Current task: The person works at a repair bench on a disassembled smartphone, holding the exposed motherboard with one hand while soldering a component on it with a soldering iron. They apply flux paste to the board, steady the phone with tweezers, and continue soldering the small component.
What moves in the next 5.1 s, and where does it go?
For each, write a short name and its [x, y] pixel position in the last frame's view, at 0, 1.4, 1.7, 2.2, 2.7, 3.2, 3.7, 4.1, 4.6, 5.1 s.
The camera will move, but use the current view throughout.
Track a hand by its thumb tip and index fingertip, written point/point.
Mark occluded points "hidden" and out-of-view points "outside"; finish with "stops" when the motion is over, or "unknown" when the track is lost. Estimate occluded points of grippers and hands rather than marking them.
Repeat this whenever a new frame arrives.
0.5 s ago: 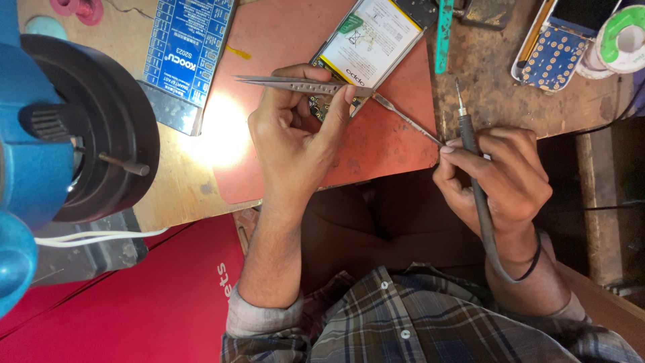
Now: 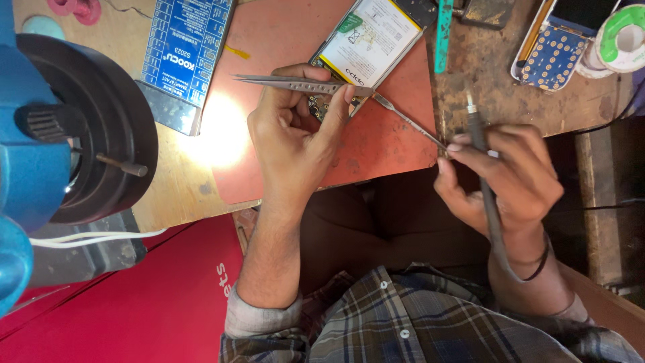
dark grey soldering iron: [487, 188] [592, 214] [544, 209] [411, 192] [407, 187] stops
right hand: [457, 154]/[463, 149] [572, 171]/[572, 165] [505, 172]/[513, 156] [399, 167]/[409, 149] [394, 163]/[404, 145] stops

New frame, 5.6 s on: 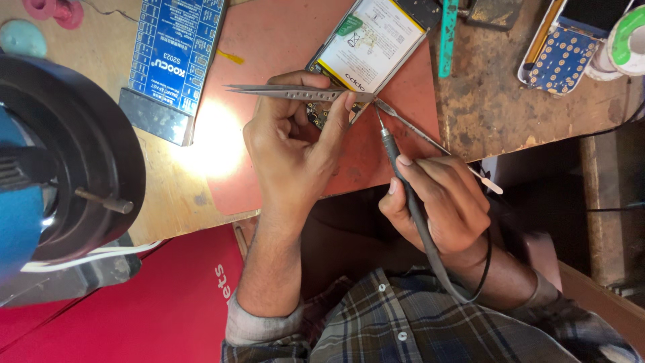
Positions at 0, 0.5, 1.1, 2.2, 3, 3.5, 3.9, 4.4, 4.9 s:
dark grey soldering iron: [411, 201] [413, 198] [454, 200] [627, 108] [562, 168] [555, 162] [558, 161] [569, 159] [555, 163]
white and green flux tube: hidden hidden hidden [521, 24] [466, 140] [462, 137] [460, 135] [469, 130] [458, 136]
right hand: [398, 173]/[406, 155] [398, 170]/[407, 154] [447, 187]/[470, 163] [543, 77]/[580, 54] [502, 156]/[526, 149] [493, 152]/[518, 150] [495, 148]/[520, 147] [501, 155]/[529, 146] [491, 149]/[515, 150]

